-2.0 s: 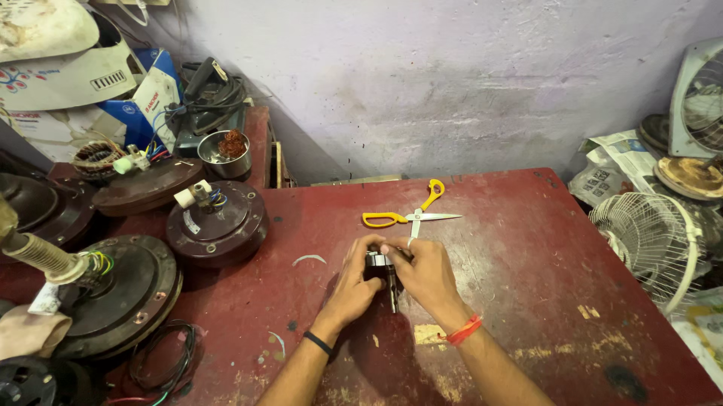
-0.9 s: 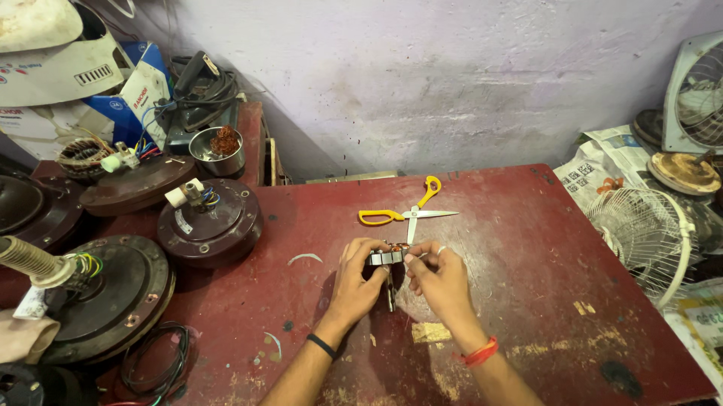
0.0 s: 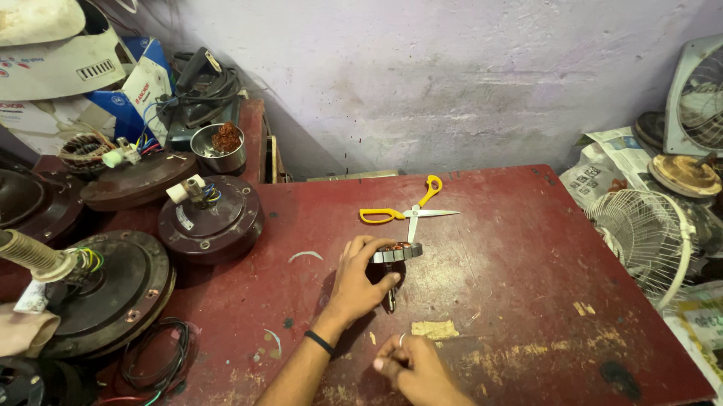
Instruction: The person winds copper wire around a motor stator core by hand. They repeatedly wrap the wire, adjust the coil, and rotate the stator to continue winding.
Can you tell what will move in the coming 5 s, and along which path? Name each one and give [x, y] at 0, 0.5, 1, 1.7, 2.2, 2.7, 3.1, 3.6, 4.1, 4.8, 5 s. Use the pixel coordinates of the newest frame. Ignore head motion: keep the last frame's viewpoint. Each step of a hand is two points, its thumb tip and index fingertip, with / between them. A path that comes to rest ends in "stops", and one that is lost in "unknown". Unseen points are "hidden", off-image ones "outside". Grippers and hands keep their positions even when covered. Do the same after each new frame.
left hand: [394, 279]/[390, 246] [385, 274]/[389, 240] [394, 263]/[387, 234] [381, 277]/[385, 247] [391, 267]/[388, 245] [390, 268]/[385, 249] [386, 266]/[385, 247] [387, 262]/[388, 247] [391, 265]/[380, 251] stops
right hand: [374, 362]/[379, 364] [392, 258]/[393, 258] [384, 248]/[385, 249] [404, 244]/[405, 234] [408, 274]/[406, 274] [411, 298]/[408, 284] [395, 266]/[402, 245] [399, 264]/[406, 245] [405, 244]/[402, 245] [393, 242]/[396, 244] [395, 242]/[394, 247]

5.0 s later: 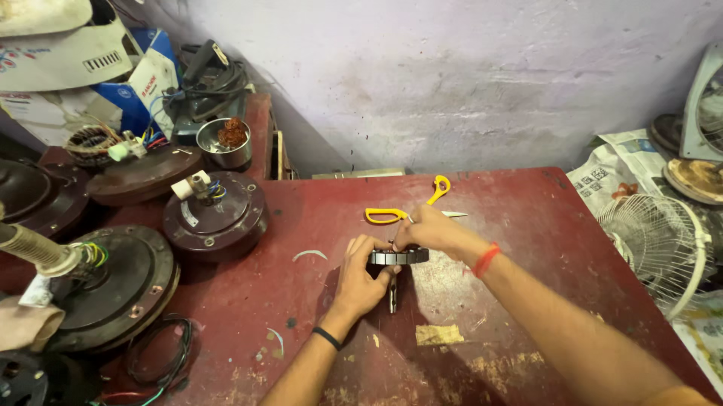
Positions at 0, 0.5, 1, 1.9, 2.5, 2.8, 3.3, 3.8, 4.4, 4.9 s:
left hand: [398, 265]/[388, 250] [388, 268]/[391, 253] [388, 266]/[388, 255] [391, 270]/[395, 251] [398, 268]/[389, 252] [399, 267]/[379, 250] [394, 269]/[377, 246] [385, 268]/[382, 252] [389, 268]/[383, 247] [392, 285]/[356, 260]
right hand: [402, 243]/[400, 248] [406, 249]/[402, 251] [406, 249]/[403, 250] [407, 246]/[402, 249] [406, 248]/[406, 255] [404, 248]/[407, 252] [403, 241]/[401, 243] [401, 268]/[403, 243] [405, 267]/[409, 248] [413, 273]/[413, 248]

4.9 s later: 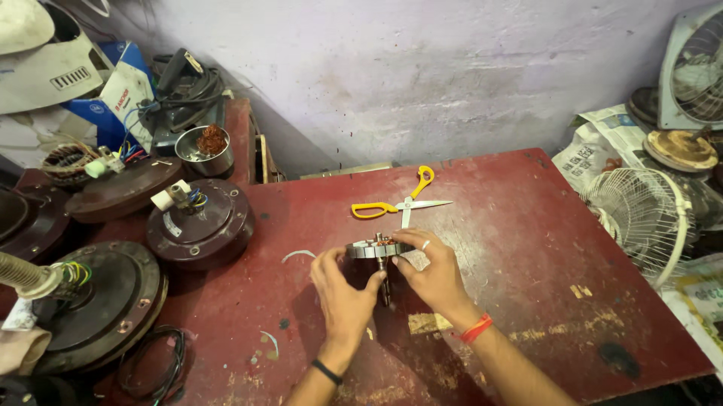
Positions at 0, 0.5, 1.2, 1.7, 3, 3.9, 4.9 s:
motor stator with shaft and copper winding: [378, 250] [375, 248] [380, 248] [392, 243] [384, 243] [376, 247] [388, 246]
left hand: [378, 273]/[340, 252] [376, 349]/[384, 355] [360, 269]/[374, 247] [363, 254]/[384, 235] [369, 237]/[370, 233] [371, 268]/[379, 237] [380, 238]/[378, 234]
right hand: [397, 260]/[395, 236] [388, 275]/[387, 260] [386, 276]/[384, 260] [398, 267]/[398, 262] [389, 301]/[395, 307] [387, 247]/[387, 244] [408, 248]/[405, 245]

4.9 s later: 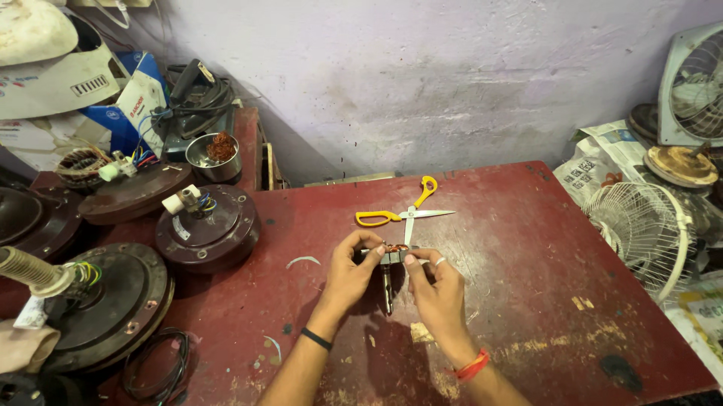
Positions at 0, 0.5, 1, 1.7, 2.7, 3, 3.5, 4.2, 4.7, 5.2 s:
left hand: [382, 249]/[380, 245] [378, 250]/[392, 248] [373, 262]/[393, 246] [390, 270]/[391, 247] [378, 268]/[380, 246] [380, 268]/[373, 248] [382, 267]/[378, 246] [383, 269]/[384, 247] [381, 265]/[376, 247] [376, 269]/[375, 248]
right hand: [409, 259]/[406, 256] [401, 270]/[404, 271] [397, 265]/[407, 264] [400, 269]/[398, 265] [397, 276]/[396, 278] [395, 277]/[395, 280] [393, 294]/[394, 296] [415, 270]/[416, 259] [392, 254]/[391, 250] [389, 274]/[384, 250]

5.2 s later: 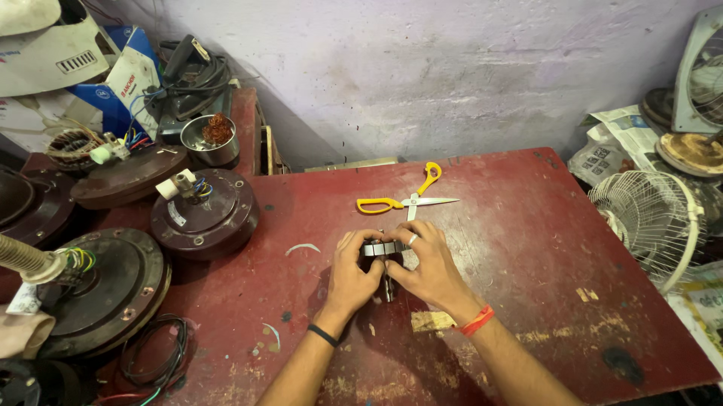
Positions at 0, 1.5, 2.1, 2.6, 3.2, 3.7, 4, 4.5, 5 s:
left hand: [378, 258]/[378, 238] [382, 255]/[380, 234] [380, 257]/[384, 237] [384, 256]/[388, 238] [392, 254]/[389, 236] stops
right hand: [391, 265]/[387, 240] [397, 256]/[394, 238] [397, 256]/[394, 238] [400, 255]/[401, 234] stops

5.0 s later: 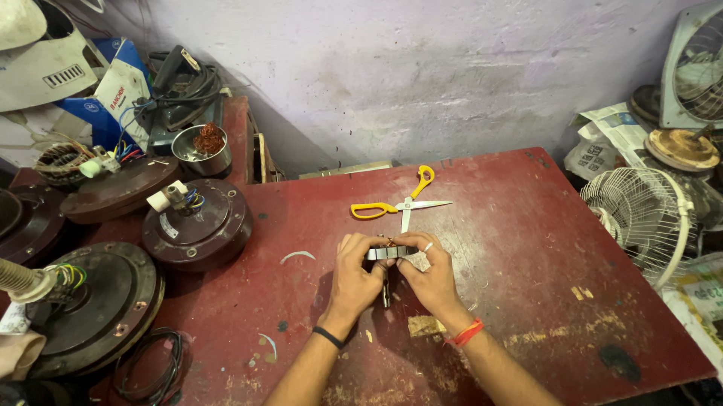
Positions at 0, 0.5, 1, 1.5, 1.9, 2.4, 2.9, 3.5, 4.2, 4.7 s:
left hand: [390, 259]/[385, 244] [389, 270]/[380, 255] [394, 272]/[380, 258] [388, 271]/[387, 253] [390, 260]/[385, 242] [391, 270]/[388, 240] [386, 268]/[389, 240] [377, 271]/[388, 240] [378, 273]/[389, 242] [389, 267]/[389, 241]
right hand: [399, 261]/[397, 243] [409, 271]/[399, 251] [393, 251]/[389, 253] [410, 274]/[413, 273] [397, 272]/[394, 269] [396, 311]/[397, 308] [396, 245]/[397, 241] [399, 237]/[397, 233] [401, 261]/[403, 264] [400, 284]/[404, 290]

